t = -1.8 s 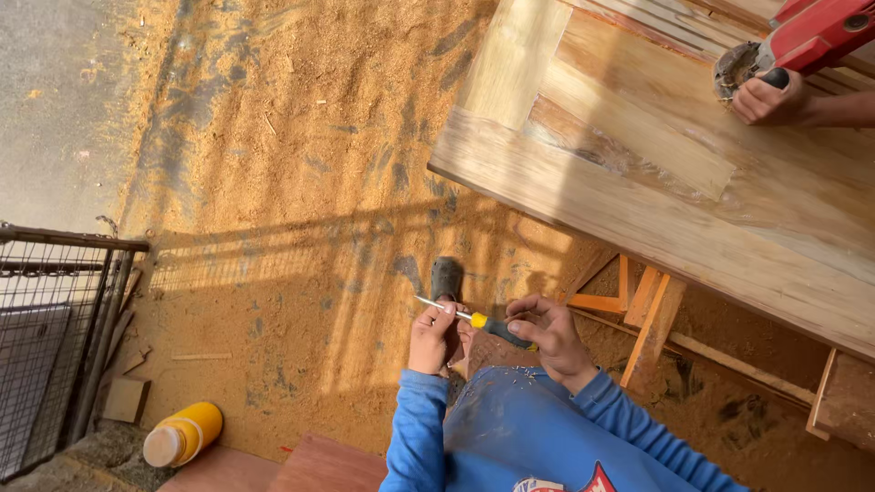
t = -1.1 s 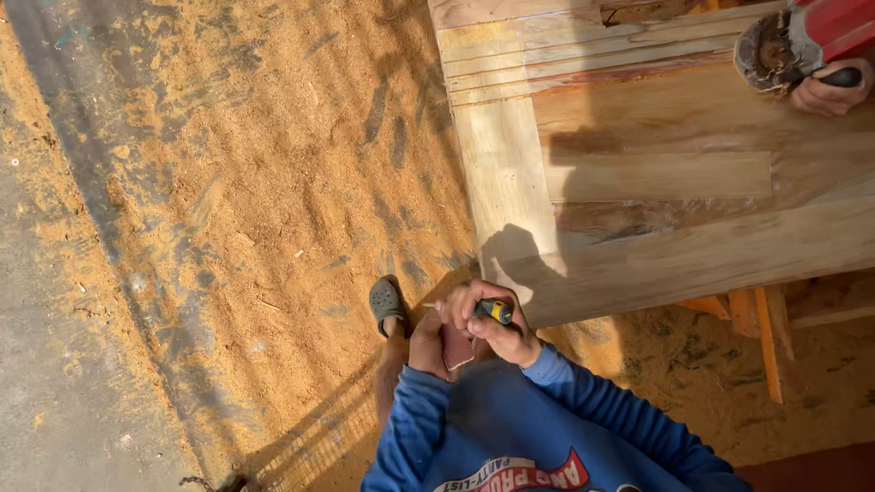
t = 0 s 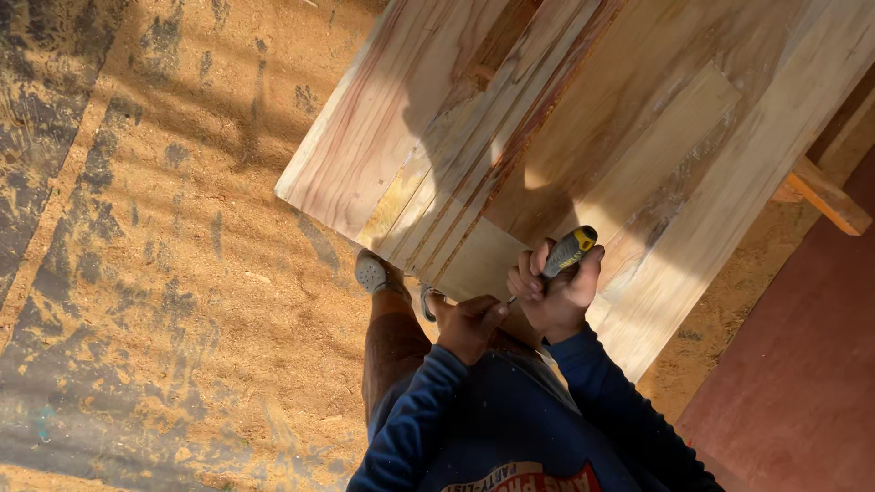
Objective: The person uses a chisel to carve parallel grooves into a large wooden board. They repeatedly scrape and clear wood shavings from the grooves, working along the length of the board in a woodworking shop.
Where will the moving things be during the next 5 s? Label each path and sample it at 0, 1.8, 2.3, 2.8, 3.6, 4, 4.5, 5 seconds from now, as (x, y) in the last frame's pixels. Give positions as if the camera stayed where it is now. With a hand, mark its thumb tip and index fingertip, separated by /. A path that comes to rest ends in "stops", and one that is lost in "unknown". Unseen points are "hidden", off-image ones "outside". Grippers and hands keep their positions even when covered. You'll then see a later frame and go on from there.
black and yellow flathead screwdriver: (554, 264) (649, 72) (522, 207) (427, 323) (362, 254) (368, 284) (410, 219) (415, 209)
small folded brown sandpaper: hidden hidden hidden (434, 176) (352, 272) (400, 275) (448, 278) (442, 271)
left hand: (505, 306)/(502, 312) (470, 82)/(462, 82) (454, 92)/(460, 89) (426, 193)/(446, 179) (337, 231)/(366, 250) (354, 275)/(383, 274) (407, 223)/(411, 204) (420, 224)/(416, 198)
right hand: (606, 248)/(544, 273) (654, 50)/(629, 69) (511, 194)/(511, 211) (417, 296)/(424, 314) (353, 310)/(357, 310) (354, 302)/(359, 294) (445, 274)/(447, 281) (441, 272)/(446, 275)

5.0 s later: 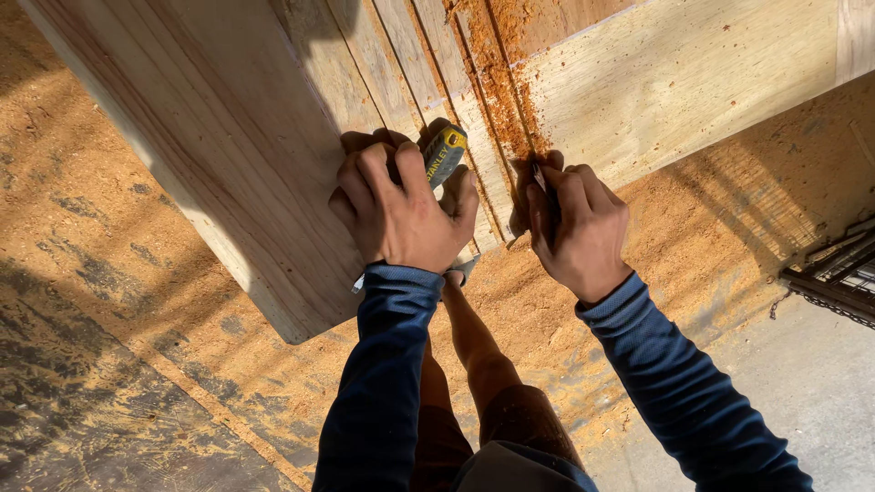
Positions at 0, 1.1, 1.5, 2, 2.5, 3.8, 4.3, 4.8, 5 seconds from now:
black and yellow flathead screwdriver: (428, 175) (425, 183) (452, 165) outside outside (337, 61) (338, 57) (339, 52) (341, 44)
small folded brown sandpaper: (545, 191) (507, 137) (528, 147) outside hidden (552, 208) (566, 285) (574, 233) (578, 229)
left hand: (455, 181)/(412, 163) (460, 170)/(414, 166) (463, 165)/(434, 144) outside outside (382, 64)/(357, 13) unknown
right hand: (547, 194)/(556, 190) (501, 147)/(513, 122) (513, 150)/(523, 132) outside outside (535, 169)/(551, 188) (563, 276)/(576, 290) (563, 224)/(554, 225) (571, 218)/(568, 227)

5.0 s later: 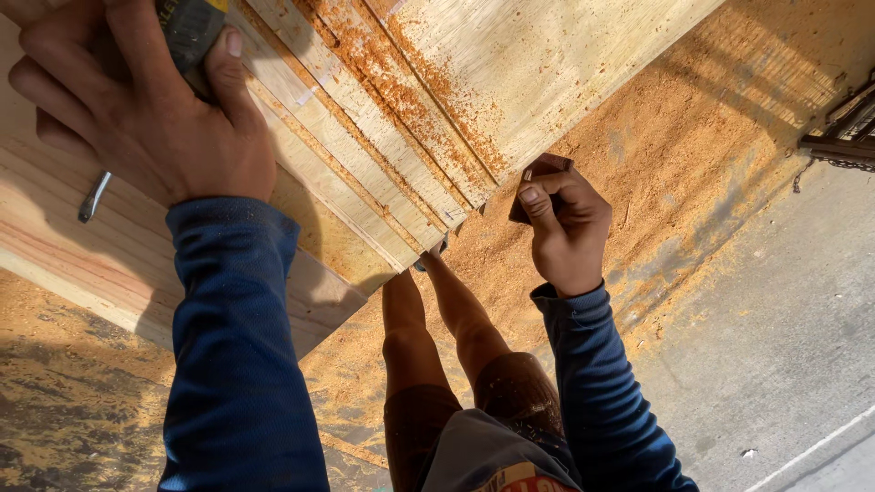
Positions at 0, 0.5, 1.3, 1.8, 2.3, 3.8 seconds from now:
black and yellow flathead screwdriver: (167, 61) (384, 190) (372, 181) (200, 156) (212, 157) (222, 154)
small folded brown sandpaper: (536, 194) (507, 217) (519, 235) (483, 200) (456, 155) (406, 118)
left hand: (233, 71)/outside (419, 184)/(415, 143) (439, 190)/(426, 143) (251, 125)/(192, 96) (268, 128)/(204, 91) (271, 122)/(211, 87)
right hand: (525, 183)/(525, 193) (486, 213)/(488, 218) (505, 249)/(527, 202) (468, 187)/(494, 191) (440, 142)/(477, 159) (353, 53)/(388, 76)

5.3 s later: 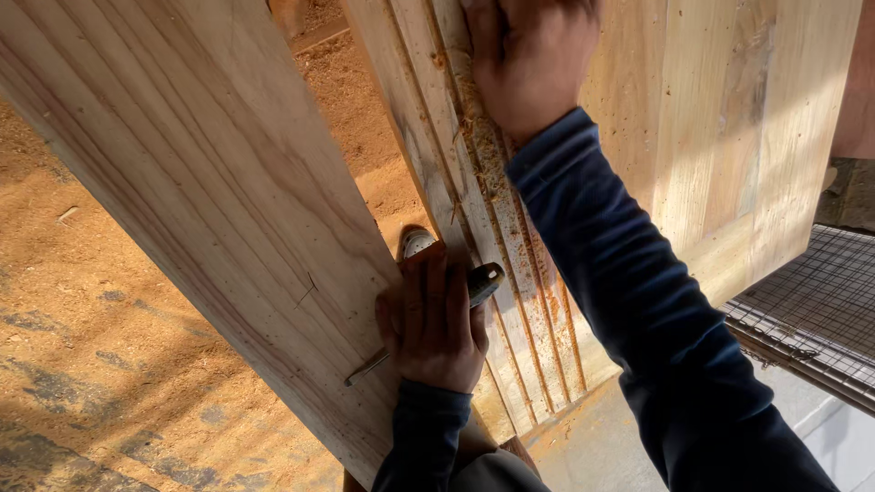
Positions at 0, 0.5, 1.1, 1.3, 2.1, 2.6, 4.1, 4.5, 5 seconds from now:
black and yellow flathead screwdriver: (444, 307) (447, 300) (442, 292) (444, 286) (384, 295) (444, 295) (439, 282) stops
small folded brown sandpaper: hidden hidden (574, 361) (569, 350) (561, 406) (568, 413) (529, 288) (526, 277) (515, 248)
left hand: (479, 292)/(458, 263) (485, 280)/(455, 257) (484, 270)/(449, 244) (488, 267)/(455, 246) (453, 261)/(433, 253) (492, 268)/(462, 246) (484, 263)/(454, 238) (487, 259)/(456, 236) (481, 269)/(453, 250)
right hand: (485, 12)/(503, 40) (527, 168)/(528, 168) (561, 336)/(578, 357) (557, 330)/(573, 348) (554, 399)/(569, 415) (548, 373)/(566, 394) (520, 291)/(535, 294) (525, 286)/(538, 288) (514, 259)/(525, 251)

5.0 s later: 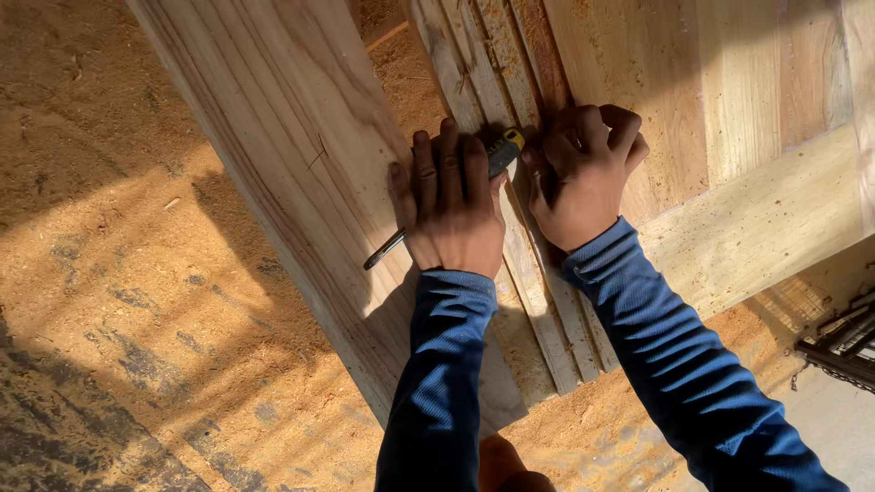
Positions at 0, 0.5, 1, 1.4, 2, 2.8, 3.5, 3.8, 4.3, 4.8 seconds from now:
black and yellow flathead screwdriver: (462, 184) (460, 179) (458, 170) (455, 163) (438, 174) (394, 214) (502, 231) (500, 222) (494, 220) (497, 206)
small folded brown sandpaper: (545, 171) (526, 96) (558, 204) (614, 420) (593, 396) (601, 373) (564, 311) (558, 302) (569, 319) (597, 401)
left hand: (501, 172)/(468, 142) (490, 160)/(458, 138) (483, 163)/(449, 133) (490, 150)/(454, 114) (467, 161)/(434, 129) (451, 160)/(433, 134) (513, 234)/(507, 221) (505, 227)/(509, 216) (498, 222)/(509, 187) (512, 214)/(489, 176)
right hand: (545, 184)/(557, 174) (526, 109)/(539, 114) (545, 196)/(559, 199) (608, 414)/(629, 428) (586, 382)/(602, 391) (594, 373)/(603, 360) (582, 339)/(582, 311) (574, 334)/(580, 309) (561, 319)/(571, 294) (605, 406)/(595, 383)

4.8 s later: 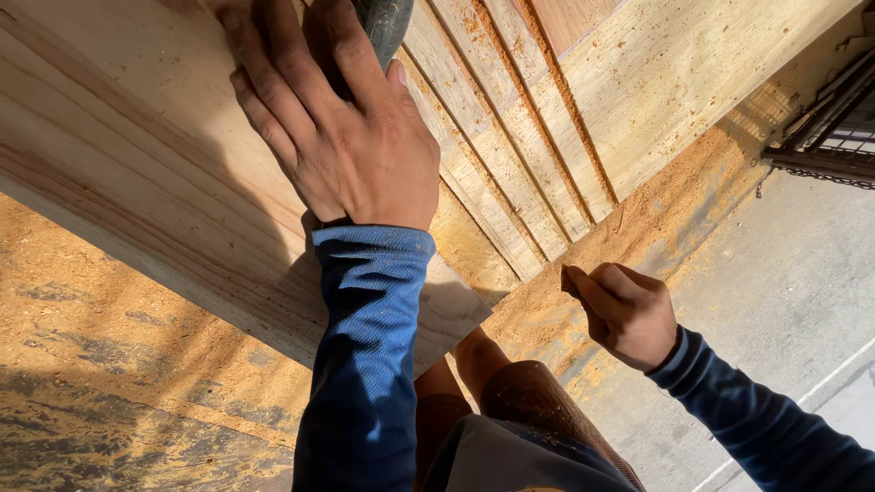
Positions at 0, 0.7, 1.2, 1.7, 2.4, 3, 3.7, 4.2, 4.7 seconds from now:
black and yellow flathead screwdriver: (372, 57) (369, 63) (370, 66) (336, 63) (299, 69) outside hidden hidden hidden
small folded brown sandpaper: (569, 280) (559, 251) (485, 167) (500, 171) (516, 195) outside hidden hidden hidden
left hand: (403, 68)/(335, 4) (394, 57)/outside (389, 89)/(337, 30) (355, 107)/(312, 66) (325, 90)/(284, 71) outside unknown
right hand: (578, 282)/(563, 261) (542, 237)/(571, 253) (481, 168)/(511, 180) (473, 155)/(510, 172) (508, 188)/(526, 186) outside unknown

